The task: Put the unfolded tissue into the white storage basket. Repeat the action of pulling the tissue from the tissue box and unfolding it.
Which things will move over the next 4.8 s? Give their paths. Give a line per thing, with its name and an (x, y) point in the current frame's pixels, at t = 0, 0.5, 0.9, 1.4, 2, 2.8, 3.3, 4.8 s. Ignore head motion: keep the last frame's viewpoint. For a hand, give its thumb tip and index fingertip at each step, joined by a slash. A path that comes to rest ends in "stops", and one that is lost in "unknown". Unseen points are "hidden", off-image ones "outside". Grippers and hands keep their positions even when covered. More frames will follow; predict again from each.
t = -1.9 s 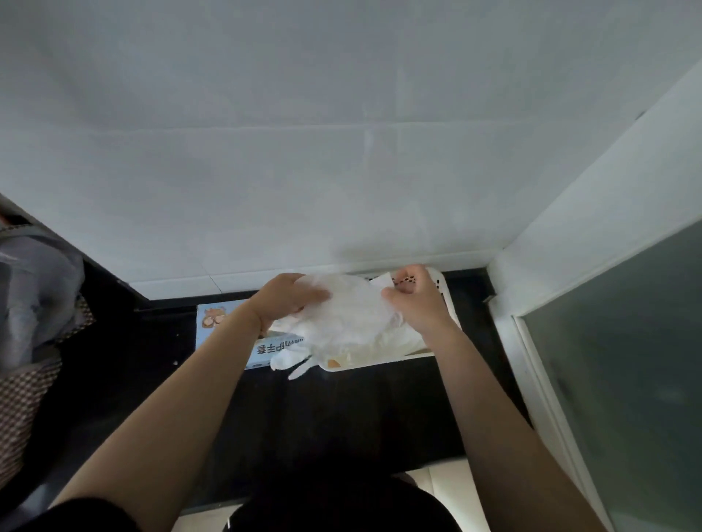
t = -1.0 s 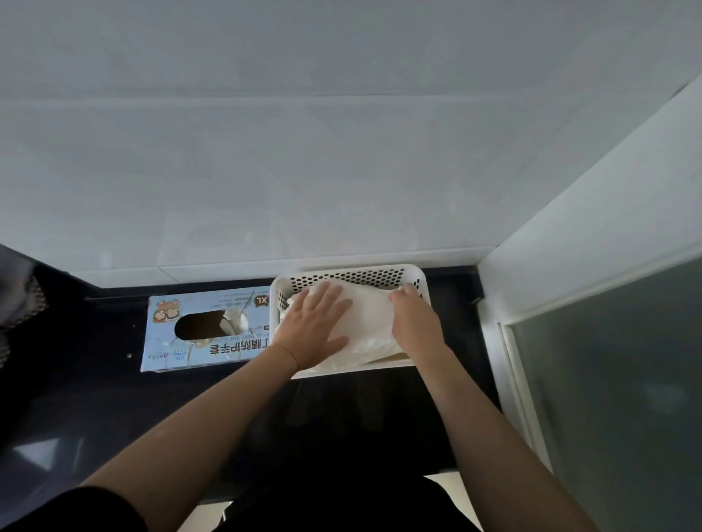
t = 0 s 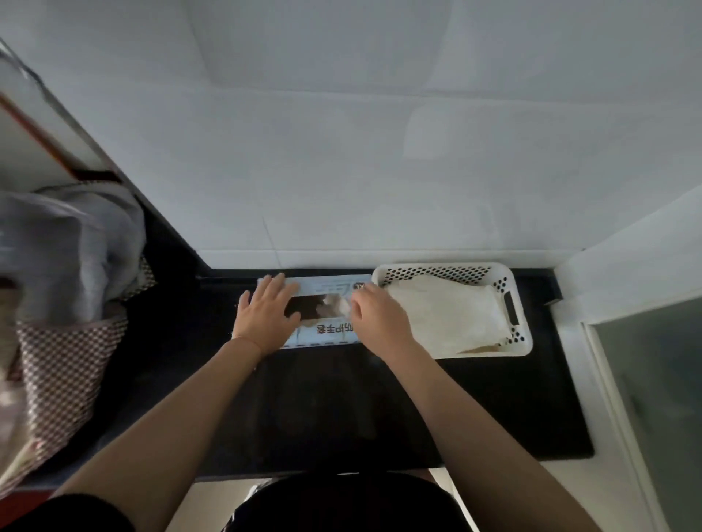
light blue glove box: (308, 312) (311, 325) (308, 323) (311, 312) stops
white disposable glove: (335, 305) (312, 322) (292, 327) (290, 319) (284, 297) (328, 306) (293, 318) (437, 313)
left hand: (298, 310)/(295, 282) (290, 366)/(282, 294) (292, 365)/(282, 294) (295, 342)/(283, 288) (284, 272)/(278, 288) (291, 312)/(276, 319) (321, 271)/(313, 267) (414, 272)/(421, 267)
right hand: (355, 297)/(355, 304) (307, 320)/(304, 314) (289, 345)/(280, 355) (324, 290)/(309, 294) (359, 245)/(363, 221) (345, 273)/(364, 301) (333, 276)/(331, 270) (486, 307)/(474, 295)

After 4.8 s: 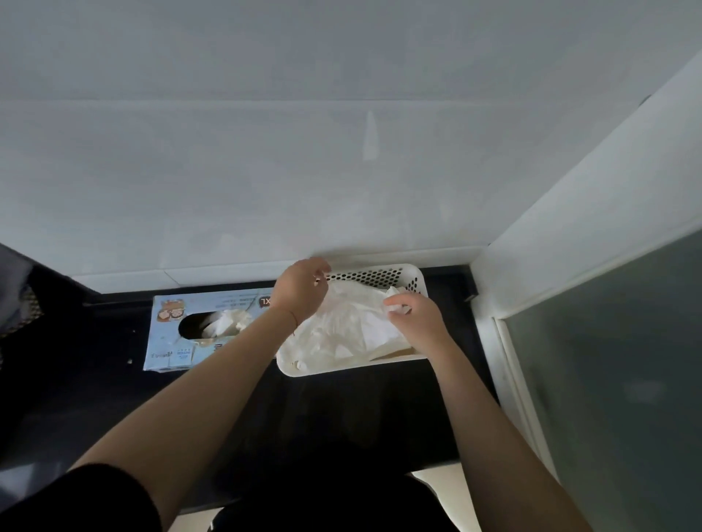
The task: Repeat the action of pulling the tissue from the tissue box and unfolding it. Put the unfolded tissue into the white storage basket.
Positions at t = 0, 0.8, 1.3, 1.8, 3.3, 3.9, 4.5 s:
white disposable glove: (225, 322) (225, 322) (220, 326) (203, 328) (192, 286) (217, 307) (334, 318)
left hand: (319, 280)/(328, 274) (320, 308)/(317, 289) (202, 344)/(191, 295) (201, 345)/(184, 298) (164, 265)/(166, 267) (214, 276)/(214, 292) (296, 291)/(288, 303)
right hand: (394, 311)/(383, 299) (386, 297)/(384, 288) (223, 340)/(221, 325) (210, 327)/(197, 304) (213, 308)/(213, 294) (278, 285)/(267, 286) (385, 310)/(388, 297)

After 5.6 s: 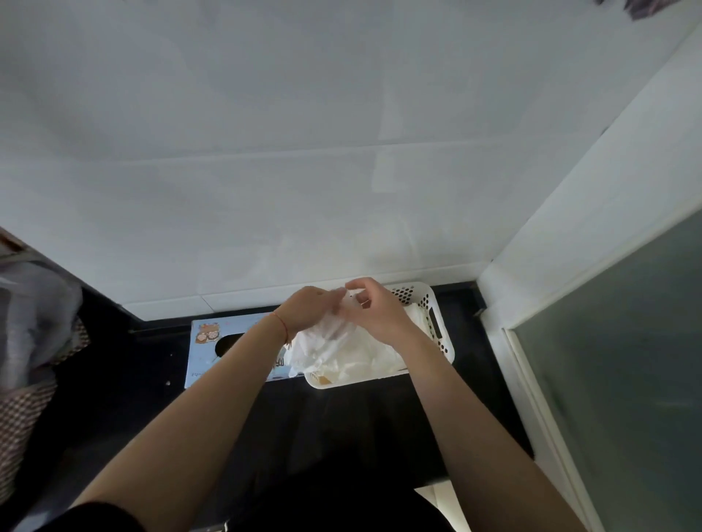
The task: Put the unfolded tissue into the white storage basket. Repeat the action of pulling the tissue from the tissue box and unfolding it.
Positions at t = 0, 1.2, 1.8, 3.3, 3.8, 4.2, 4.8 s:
white disposable glove: (329, 336) (315, 316) (367, 335) (372, 338) stops
left hand: (345, 289)/(329, 314) (296, 310)/(300, 313) (345, 306)/(340, 296) (327, 335)/(316, 302) (245, 367)/(225, 317) (234, 368)/(221, 318) (234, 371)/(222, 323)
right hand: (335, 304)/(347, 285) (353, 290)/(351, 299) (418, 306)/(417, 307) (342, 300)/(347, 294) (268, 344)/(271, 347) (264, 290)/(262, 300) (266, 334)/(266, 337)

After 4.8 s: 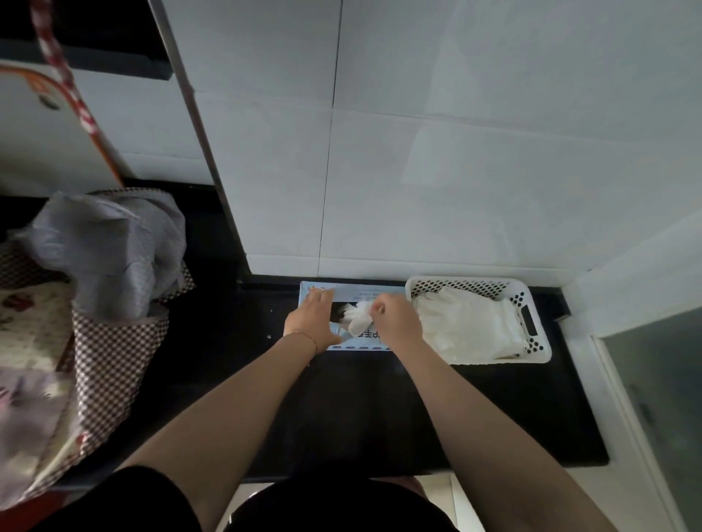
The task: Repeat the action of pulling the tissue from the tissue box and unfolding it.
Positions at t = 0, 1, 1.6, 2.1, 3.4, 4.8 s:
white disposable glove: (358, 317) (333, 313) (385, 282) (366, 303) (377, 291) (435, 327)
left hand: (344, 335)/(333, 289) (338, 330)/(328, 287) (364, 281)/(361, 256) (375, 265)/(370, 281) (380, 247)/(393, 278) (449, 296)/(447, 291)
right hand: (377, 306)/(375, 309) (330, 307)/(329, 315) (399, 236)/(397, 237) (409, 248)/(419, 239) (394, 268)/(405, 274) (500, 310)/(495, 307)

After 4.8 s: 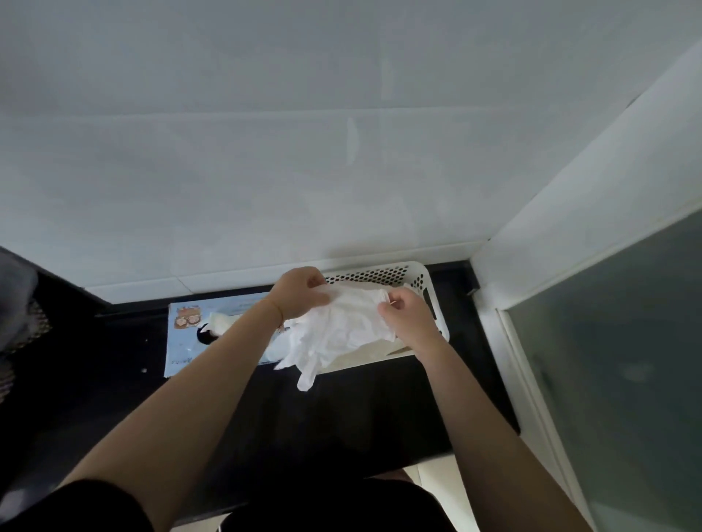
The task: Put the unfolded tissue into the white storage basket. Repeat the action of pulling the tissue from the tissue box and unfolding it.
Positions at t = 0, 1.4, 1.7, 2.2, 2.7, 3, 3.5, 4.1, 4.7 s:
white disposable glove: (335, 326) (358, 323) (349, 329) stops
white disposable glove: (223, 324) (223, 324) (223, 324) (193, 334) (187, 338) (171, 350) (197, 347) (192, 346) (153, 340)
left hand: (330, 295)/(324, 291) (350, 314)/(338, 276) (255, 338)/(225, 288) (229, 349)/(200, 299) (216, 356)/(194, 298) (208, 361)/(192, 298) (209, 362)/(188, 301) (208, 361)/(189, 302) (203, 359)/(189, 297)
right hand: (383, 303)/(381, 299) (383, 284)/(380, 274) (282, 307)/(278, 303) (248, 306)/(252, 313) (221, 330)/(228, 317) (222, 311)/(225, 314) (239, 337)/(241, 329) (254, 303)/(250, 297) (213, 285)/(236, 295)

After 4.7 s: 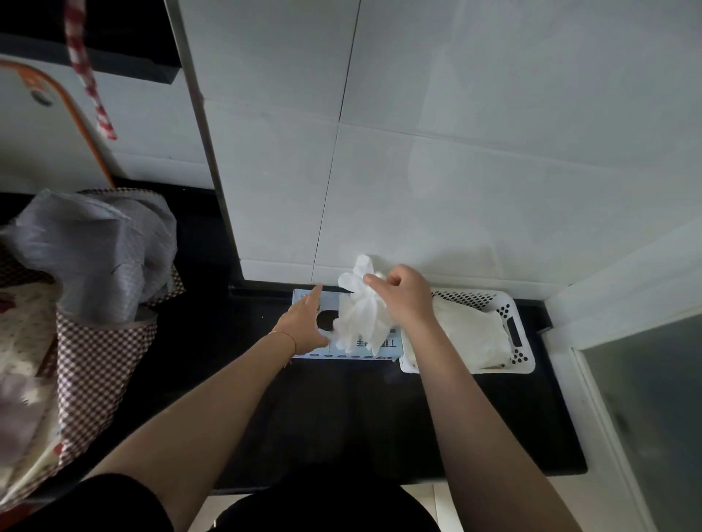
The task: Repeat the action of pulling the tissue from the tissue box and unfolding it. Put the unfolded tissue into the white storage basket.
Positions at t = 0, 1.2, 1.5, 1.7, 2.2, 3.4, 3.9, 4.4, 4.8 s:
white disposable glove: (363, 305) (359, 310) (340, 297) (364, 276) (366, 277) (420, 315) (445, 307) (453, 332) (470, 331)
white disposable glove: hidden hidden (318, 312) (311, 303) (298, 309) stops
left hand: (330, 340)/(320, 284) (311, 267)/(314, 285) (343, 244)/(354, 250) (361, 218)/(375, 234) (346, 194)/(364, 207) (423, 299)/(419, 290) (434, 291)/(420, 296) (445, 297)/(443, 295) (481, 347)/(473, 316)
right hand: (369, 275)/(394, 286) (385, 302)/(389, 296) (376, 287)/(376, 280) (388, 274)/(385, 247) (376, 285)/(377, 282) (467, 268)/(439, 263) (491, 274)/(483, 276) (503, 314)/(496, 313) (510, 315)/(509, 314)

